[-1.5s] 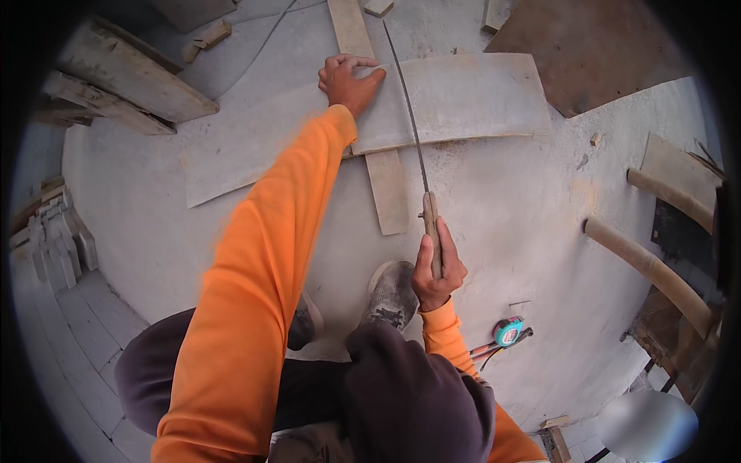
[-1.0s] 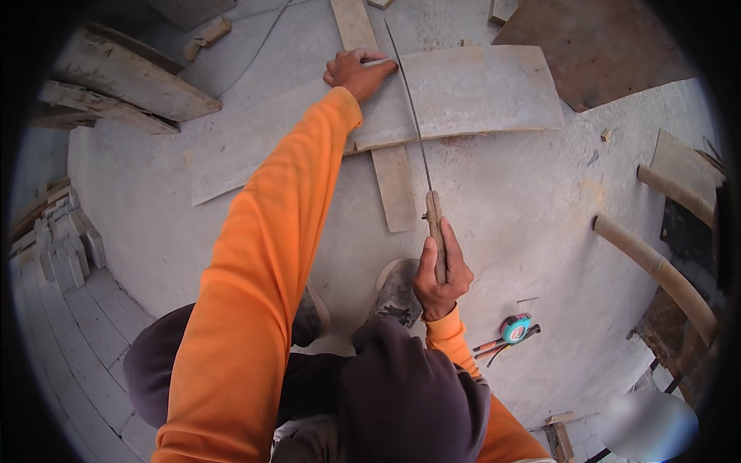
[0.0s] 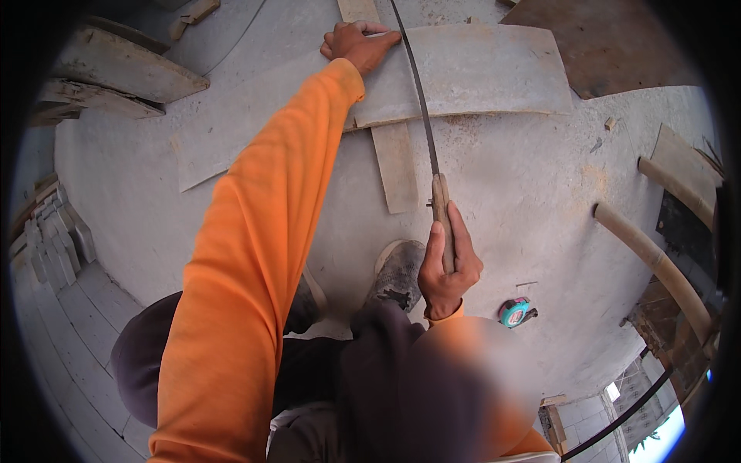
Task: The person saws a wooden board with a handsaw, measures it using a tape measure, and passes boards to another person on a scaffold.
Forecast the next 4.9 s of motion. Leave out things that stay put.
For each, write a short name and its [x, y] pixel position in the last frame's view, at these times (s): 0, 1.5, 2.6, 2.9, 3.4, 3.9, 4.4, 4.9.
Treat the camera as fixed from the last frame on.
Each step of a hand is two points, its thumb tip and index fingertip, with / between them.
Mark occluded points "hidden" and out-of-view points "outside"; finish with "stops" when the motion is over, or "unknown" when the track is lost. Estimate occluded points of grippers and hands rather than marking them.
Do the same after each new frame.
handsaw with wooden handle: [434, 156] [433, 155] [436, 148] [435, 144] [436, 147] [433, 158] [434, 137] [434, 140]
left hand: [399, 36]/[383, 34] [402, 36]/[383, 36] [406, 37]/[390, 34] [401, 37]/[385, 35] [396, 33]/[383, 35] [397, 31]/[380, 33] [398, 30]/[377, 34] [404, 75]/[376, 25]
right hand: [437, 225]/[452, 202] [436, 223]/[451, 203] [441, 217]/[457, 196] [442, 214]/[455, 192] [445, 219]/[459, 198] [439, 226]/[453, 204] [441, 205]/[455, 182] [440, 206]/[453, 184]

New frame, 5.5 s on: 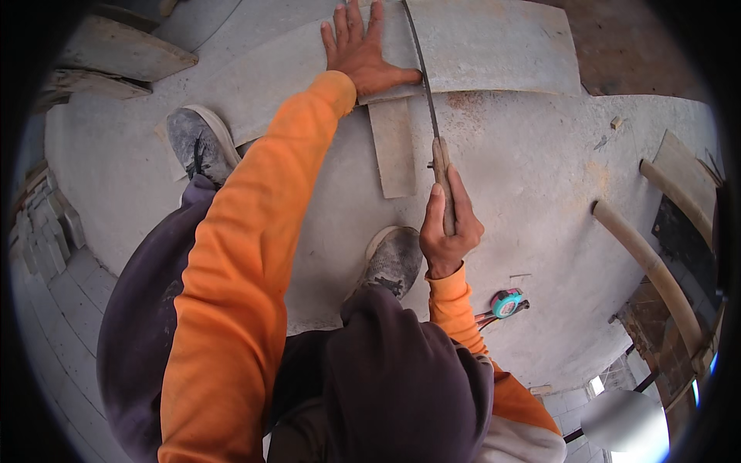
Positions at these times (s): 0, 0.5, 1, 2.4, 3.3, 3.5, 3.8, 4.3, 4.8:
handsaw with wooden handle: [434, 122] [437, 115] [437, 120] [432, 119] [436, 108] [442, 138] [438, 123] [444, 143] [444, 125]
right hand: [436, 188]/[453, 168] [446, 179]/[459, 157] [439, 190]/[454, 168] [439, 188]/[454, 165] [439, 184]/[455, 160] [443, 211]/[457, 189] [445, 196]/[460, 175] [448, 213]/[463, 193] [451, 195]/[465, 173]

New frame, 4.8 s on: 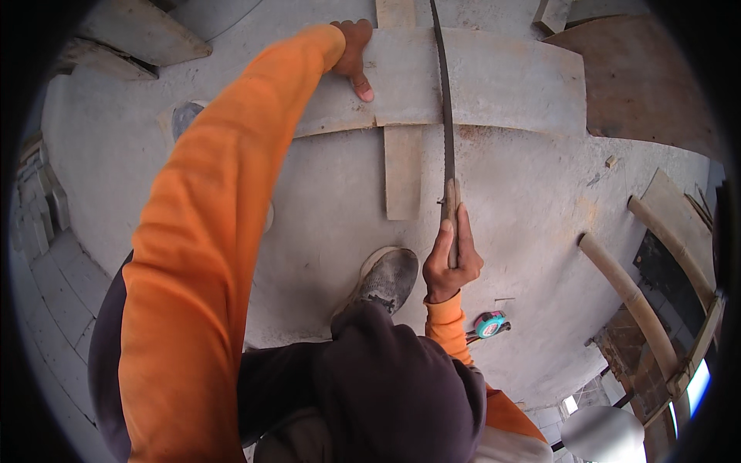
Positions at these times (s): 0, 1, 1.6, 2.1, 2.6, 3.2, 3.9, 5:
handsaw with wooden handle: [449, 155] [441, 100] [446, 174] [444, 199] [445, 181] [442, 108] [447, 100] [442, 204]
right hand: [449, 223]/[465, 203] [447, 170]/[463, 148] [442, 238]/[457, 218] [441, 256]/[453, 238] [443, 240]/[457, 222] [447, 172]/[460, 152] [450, 183]/[464, 162] [441, 256]/[453, 238]

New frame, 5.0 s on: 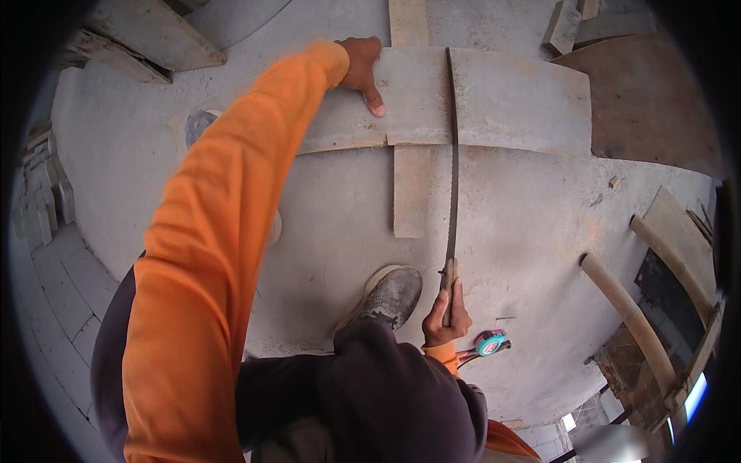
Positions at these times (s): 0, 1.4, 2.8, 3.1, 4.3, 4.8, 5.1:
handsaw with wooden handle: [453, 222] [492, 114] [470, 201] [475, 174] [503, 90] [496, 80] [488, 142]
wide grey wooden board: [410, 95] [412, 67] [410, 62] [412, 66] [425, 66] [422, 67] [419, 64]
left hand: [377, 112]/[369, 62] [386, 76]/[399, 23] [385, 78]/[393, 27] [379, 74]/[388, 21] [395, 73]/[405, 25] [392, 77]/[405, 29] [390, 76]/[406, 20]
right hand: [449, 273]/[461, 255] [474, 215]/[507, 183] [461, 278]/[479, 259] [461, 249]/[481, 229] [488, 185]/[510, 163] [486, 164]/[507, 143] [480, 224]/[501, 202]

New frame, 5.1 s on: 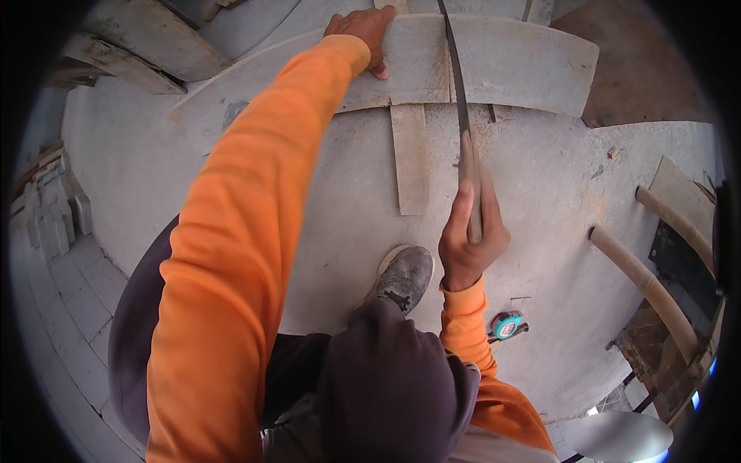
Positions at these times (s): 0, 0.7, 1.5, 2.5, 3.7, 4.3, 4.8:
handsaw with wooden handle: [463, 113] [449, 110] [462, 61] [456, 92] [455, 186] [470, 93] [463, 100]
right hand: [466, 188]/[484, 166] [460, 179]/[475, 157] [470, 129]/[485, 109] [466, 158]/[480, 138] [461, 256]/[476, 236] [477, 156]/[490, 137] [472, 161]/[487, 140]

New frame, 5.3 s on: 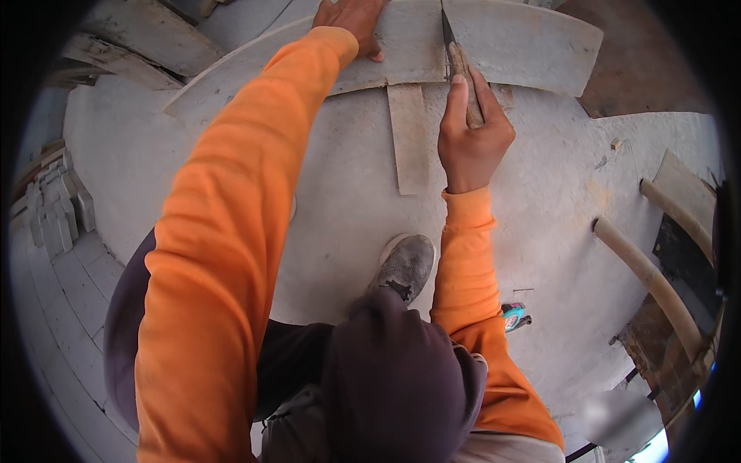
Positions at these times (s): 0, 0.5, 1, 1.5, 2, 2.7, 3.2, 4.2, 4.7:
handsaw with wooden handle: [454, 52] [459, 174] [458, 155] [464, 135] [462, 114] [458, 134] [460, 164] [462, 191] [464, 199]
left hand: [376, 54]/[389, 5] [370, 50]/[379, 2] [366, 50]/[367, 4] [371, 53]/[372, 4] [376, 52]/[378, 8] [370, 54]/[375, 8] [367, 48]/outside [365, 49]/[370, 2] [368, 49]/[372, 4]
right hand: [460, 89]/[474, 76] [464, 241]/[480, 221] [459, 226]/[476, 206] [462, 198]/[478, 177] [467, 180]/[482, 161] [457, 193]/[473, 173] [457, 228]/[474, 207] [457, 260]/[473, 240] [458, 267]/[475, 248]

